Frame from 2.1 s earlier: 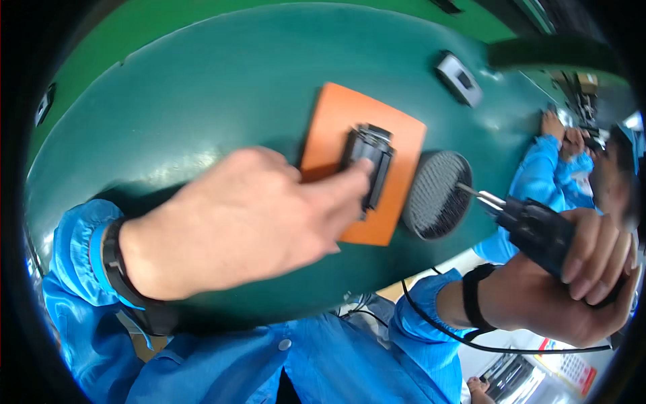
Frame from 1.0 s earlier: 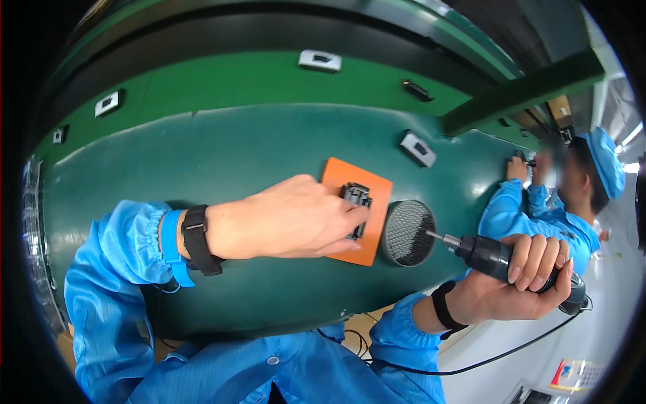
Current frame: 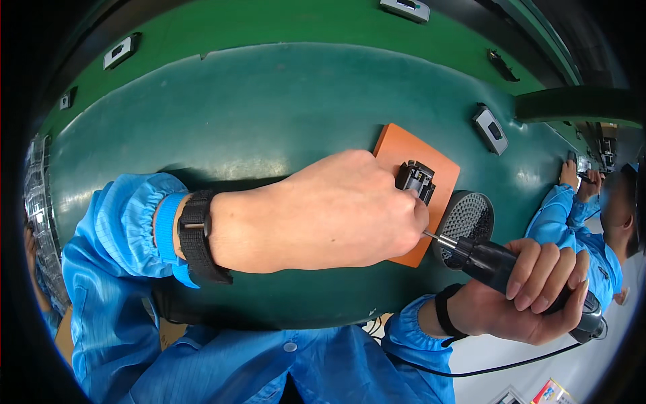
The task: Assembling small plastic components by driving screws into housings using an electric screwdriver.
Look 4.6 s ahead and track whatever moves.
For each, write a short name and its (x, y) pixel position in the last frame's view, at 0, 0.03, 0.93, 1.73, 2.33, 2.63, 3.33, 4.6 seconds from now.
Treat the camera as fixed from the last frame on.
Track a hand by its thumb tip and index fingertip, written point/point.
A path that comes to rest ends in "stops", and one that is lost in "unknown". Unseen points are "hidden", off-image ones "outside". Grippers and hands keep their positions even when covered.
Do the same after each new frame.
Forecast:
black electric screwdriver: (515, 278) (515, 278) (507, 205) (541, 240) (534, 238) (535, 238) (493, 282) (535, 292)
black and silver plastic housing: (414, 189) (414, 189) (409, 194) (407, 201) (403, 205) (405, 205) (415, 193) (405, 202)
left hand: (395, 231)/(384, 210) (393, 232)/(384, 209) (359, 241)/(357, 226) (345, 236)/(374, 217) (339, 246)/(380, 216) (335, 246)/(376, 216) (358, 228)/(372, 219) (325, 246)/(375, 213)
right hand: (586, 287)/(570, 287) (588, 288)/(572, 289) (579, 200)/(554, 213) (596, 241)/(581, 237) (578, 229)/(563, 232) (578, 229)/(560, 234) (558, 284)/(545, 286) (581, 306)/(571, 296)

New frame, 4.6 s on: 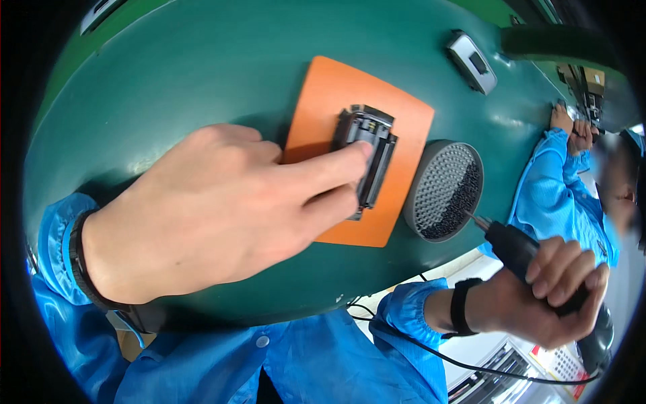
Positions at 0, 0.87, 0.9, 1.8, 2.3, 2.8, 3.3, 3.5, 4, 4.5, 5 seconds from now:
black electric screwdriver: (545, 275) (538, 246) (536, 247) (524, 169) (513, 171) (558, 233) (543, 224) (543, 214) (544, 200) (561, 249) (490, 266)
black and silver plastic housing: (363, 160) (360, 160) (357, 161) (374, 148) (373, 146) (379, 153) (365, 159) (362, 161) (367, 162) (379, 151) (378, 134)
left hand: (266, 228)/(321, 179) (263, 226)/(319, 178) (264, 225)/(317, 180) (293, 206)/(318, 184) (290, 207)/(316, 184) (296, 214)/(330, 189) (269, 228)/(322, 173) (271, 230)/(319, 175) (277, 225)/(320, 176) (282, 221)/(316, 179) (292, 200)/(296, 191)
right hand: (600, 299)/(589, 284) (587, 249)/(570, 247) (589, 248)/(570, 247) (636, 166)/(600, 181) (624, 144)/(585, 169) unknown

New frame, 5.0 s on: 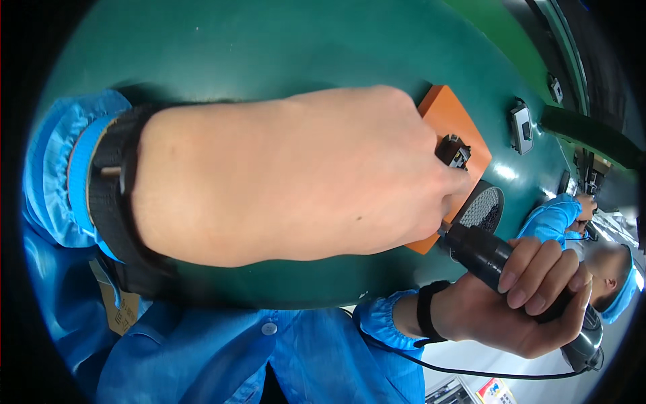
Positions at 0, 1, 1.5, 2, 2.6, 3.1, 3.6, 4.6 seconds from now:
black electric screwdriver: (520, 278) (520, 267) (525, 347) (521, 344) (515, 350) (511, 353) (521, 335) (540, 329)
black and silver plastic housing: (451, 162) (460, 182) (465, 196) outside outside stops
black and silver plastic housing: hidden hidden hidden hidden outside (472, 198) (433, 179) (422, 180)
black and silver plastic housing: hidden hidden (497, 10) (497, 10) (497, 10) (497, 10) (497, 10) (493, 77)
left hand: (370, 195)/(374, 187) (388, 196)/(393, 185) (516, 245)/(485, 219) outside outside (424, 175)/(436, 175) (393, 158)/(398, 150) (445, 66)/(488, 76)
right hand: (586, 297)/(570, 290) (598, 271)/(555, 293) (554, 353)/(538, 350) (551, 339)/(533, 336) (547, 330)/(537, 327) (533, 352)/(520, 348) (545, 337)/(531, 335) (563, 338)/(552, 335)

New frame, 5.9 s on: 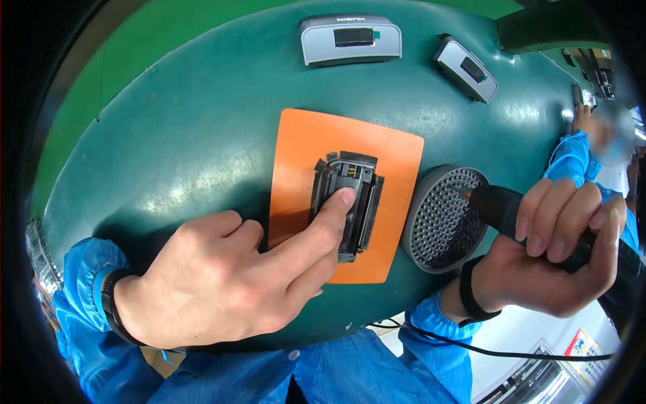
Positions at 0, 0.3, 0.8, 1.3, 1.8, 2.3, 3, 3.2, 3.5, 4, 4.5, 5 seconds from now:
black electric screwdriver: (550, 234) (562, 244) (538, 229) (484, 236) (506, 326) (460, 375) (463, 365) (471, 356) (465, 353) (439, 346) (404, 348) (514, 318)
black and silver plastic housing: (346, 205) (353, 203) (359, 196) (362, 197) (365, 186) (343, 211) (352, 201) (360, 195) (362, 185) (361, 186) (366, 181) (356, 197)
left hand: (289, 283)/(308, 229) (290, 258)/(307, 230) (299, 255)/(300, 245) (302, 259)/(309, 242) (336, 280)/(322, 233) (301, 284)/(300, 254) (303, 272)/(308, 240) (314, 273)/(310, 233) (294, 254)/(306, 230) (294, 246)/(304, 228) (304, 247)/(322, 217) (269, 272)/(314, 220)
right hand: (614, 226)/(596, 226) (635, 252)/(619, 246) unknown

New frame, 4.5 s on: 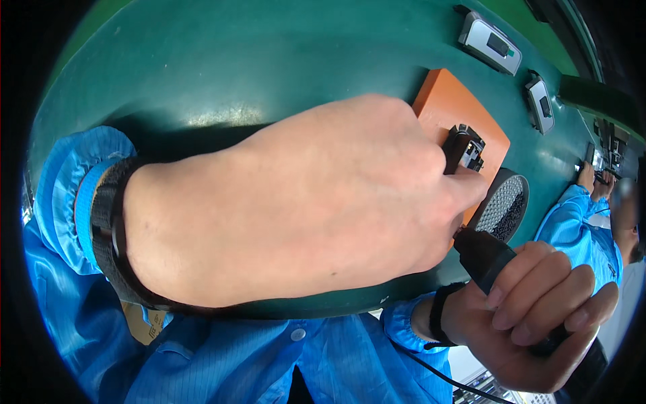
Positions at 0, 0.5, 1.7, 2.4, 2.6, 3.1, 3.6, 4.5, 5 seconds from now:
black electric screwdriver: (525, 298) (546, 303) (551, 311) (537, 277) (533, 277) (533, 274) (544, 281) (557, 276) (588, 284)
black and silver plastic housing: (461, 160) (441, 172) (456, 163) (467, 145) (468, 147) (468, 146) (463, 152) (437, 171) (452, 173)
left hand: (393, 205)/(423, 179) (327, 227)/(405, 181) (351, 227)/(417, 193) (410, 220)/(437, 200) (432, 215)/(442, 202) (386, 225)/(426, 194) (382, 227)/(443, 183) (327, 235)/(406, 179) (373, 208)/(386, 194)
right hand: (589, 341)/(568, 329) (586, 330)/(580, 314) (596, 335)/(581, 334) (610, 311)/(606, 301) (603, 296)/(589, 296) (596, 292)/(574, 304) (612, 303)/(584, 322) (596, 290)/(581, 285) unknown

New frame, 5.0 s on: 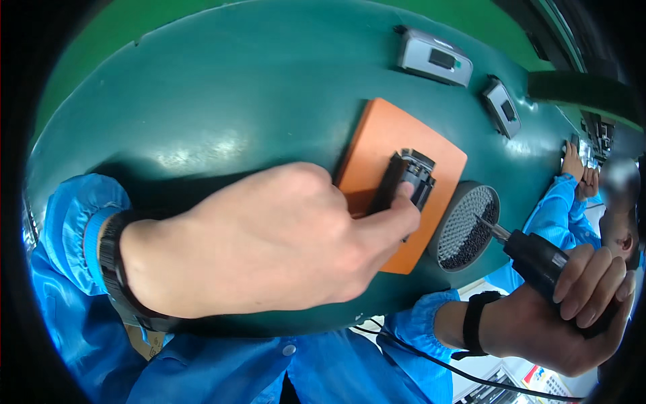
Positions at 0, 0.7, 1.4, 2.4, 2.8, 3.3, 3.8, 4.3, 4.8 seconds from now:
black electric screwdriver: (565, 283) (534, 229) (535, 212) (546, 257) (553, 254) (550, 235) (538, 217) (528, 229) (528, 228)
left hand: (331, 229)/(344, 215) (328, 238)/(345, 214) (333, 234)/(346, 213) (300, 249)/(354, 207) (309, 238)/(354, 204) (325, 233)/(347, 212) (329, 232)/(345, 211) (328, 236)/(336, 220) (328, 233)/(343, 215)

